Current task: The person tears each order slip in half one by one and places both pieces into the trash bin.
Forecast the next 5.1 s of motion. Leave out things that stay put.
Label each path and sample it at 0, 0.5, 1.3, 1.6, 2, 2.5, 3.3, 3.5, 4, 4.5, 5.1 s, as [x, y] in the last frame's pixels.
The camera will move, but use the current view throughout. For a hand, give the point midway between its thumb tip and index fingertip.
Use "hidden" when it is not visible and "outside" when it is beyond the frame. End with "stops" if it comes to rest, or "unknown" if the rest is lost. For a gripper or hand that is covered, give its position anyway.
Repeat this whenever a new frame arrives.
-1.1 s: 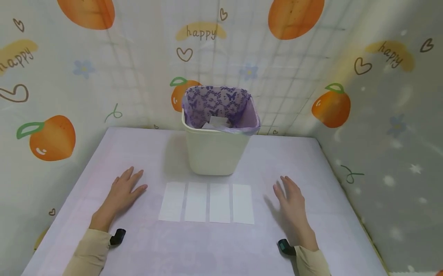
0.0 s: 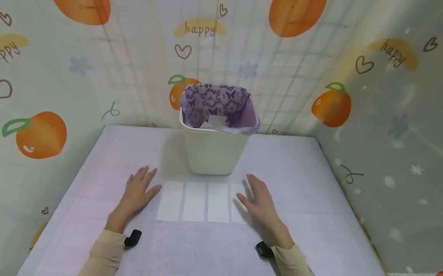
white paper order slip: [170, 202] [170, 202] [170, 202] [170, 202] [170, 202] [170, 202] [170, 190] [168, 187] [169, 188] [183, 194] [192, 198]
left hand: [175, 177] [182, 177] [186, 178] [186, 178] [189, 183] [188, 187] [182, 175] [180, 173] [180, 172] [195, 181] [201, 189]
right hand: [256, 183] [233, 184] [212, 194] [213, 194] [212, 195] [212, 197] [213, 194] [212, 194] [209, 196] [213, 201] [223, 190]

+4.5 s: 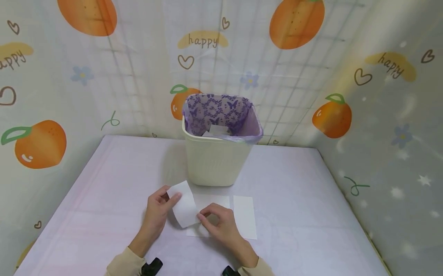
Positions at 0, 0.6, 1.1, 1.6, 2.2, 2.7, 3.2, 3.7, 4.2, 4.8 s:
white paper order slip: [183, 205] [193, 209] [196, 213] [196, 217] [196, 218] [197, 219] [196, 220] [197, 216] [200, 210] [211, 188]
left hand: [196, 191] [203, 199] [204, 202] [206, 204] [207, 205] [208, 205] [208, 206] [209, 202] [211, 195] [217, 176]
right hand: [215, 212] [225, 201] [220, 204] [217, 207] [217, 207] [218, 208] [216, 208] [218, 204] [221, 197] [235, 179]

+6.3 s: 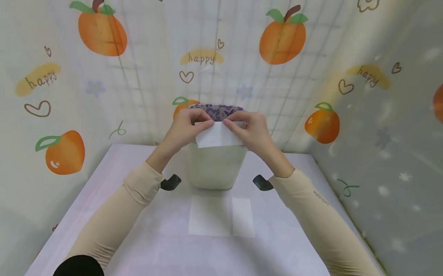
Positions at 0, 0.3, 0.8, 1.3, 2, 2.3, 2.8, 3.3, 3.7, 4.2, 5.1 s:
white paper order slip: [219, 134] [218, 130] [217, 121] [217, 127] [218, 131] [219, 128] [224, 121] [235, 116] hidden hidden hidden
left hand: [227, 124] [227, 118] [226, 113] [229, 116] [231, 119] [230, 121] [229, 125] [227, 126] [228, 124] [229, 119] [235, 138]
right hand: [239, 123] [237, 118] [236, 112] [235, 116] [234, 119] [236, 117] [246, 106] [250, 103] [247, 105] [242, 115] [248, 137]

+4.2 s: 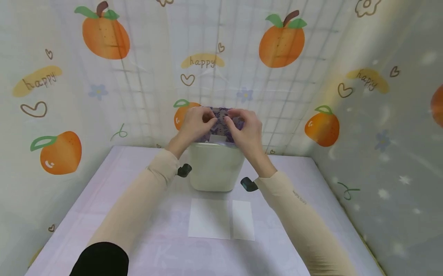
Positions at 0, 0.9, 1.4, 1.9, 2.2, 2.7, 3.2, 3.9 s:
left hand: [229, 121] [234, 139] [232, 158] [228, 176] [223, 181] [217, 186] [213, 189] [217, 199]
right hand: [241, 116] [247, 138] [238, 157] [238, 171] [238, 176] [233, 183] [231, 190] [229, 192]

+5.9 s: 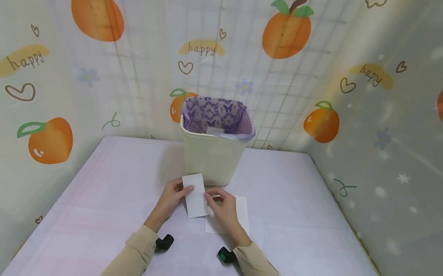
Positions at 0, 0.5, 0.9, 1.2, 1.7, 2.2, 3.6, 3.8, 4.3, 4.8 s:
white paper order slip: [195, 195] [205, 198] [202, 204] [201, 206] [199, 206] [201, 198] [210, 175] [212, 171] [215, 164] [219, 152]
left hand: [209, 182] [214, 193] [215, 193] [215, 193] [214, 192] [215, 183] [227, 160] [228, 157] [230, 149] [233, 138]
right hand: [220, 191] [226, 188] [220, 192] [218, 194] [218, 193] [218, 185] [231, 162] [232, 159] [235, 151] [239, 139]

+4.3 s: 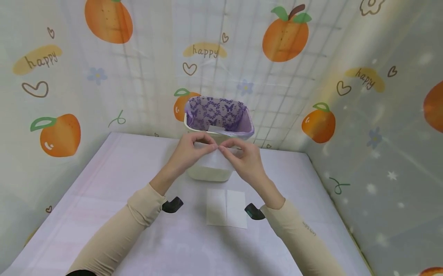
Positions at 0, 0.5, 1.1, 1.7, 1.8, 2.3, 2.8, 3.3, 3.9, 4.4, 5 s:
white paper order slip: [216, 159] [220, 147] [221, 129] [220, 122] [221, 119] [220, 116] [222, 115] [222, 117] [228, 116] [241, 105] hidden
left hand: [230, 146] [233, 135] [233, 119] [232, 110] [232, 108] [232, 105] [234, 105] [236, 107] [234, 113] [228, 108] [224, 103]
right hand: [235, 148] [239, 137] [241, 120] [241, 111] [241, 110] [241, 108] [243, 107] [244, 108] [254, 101] [261, 95] [252, 101]

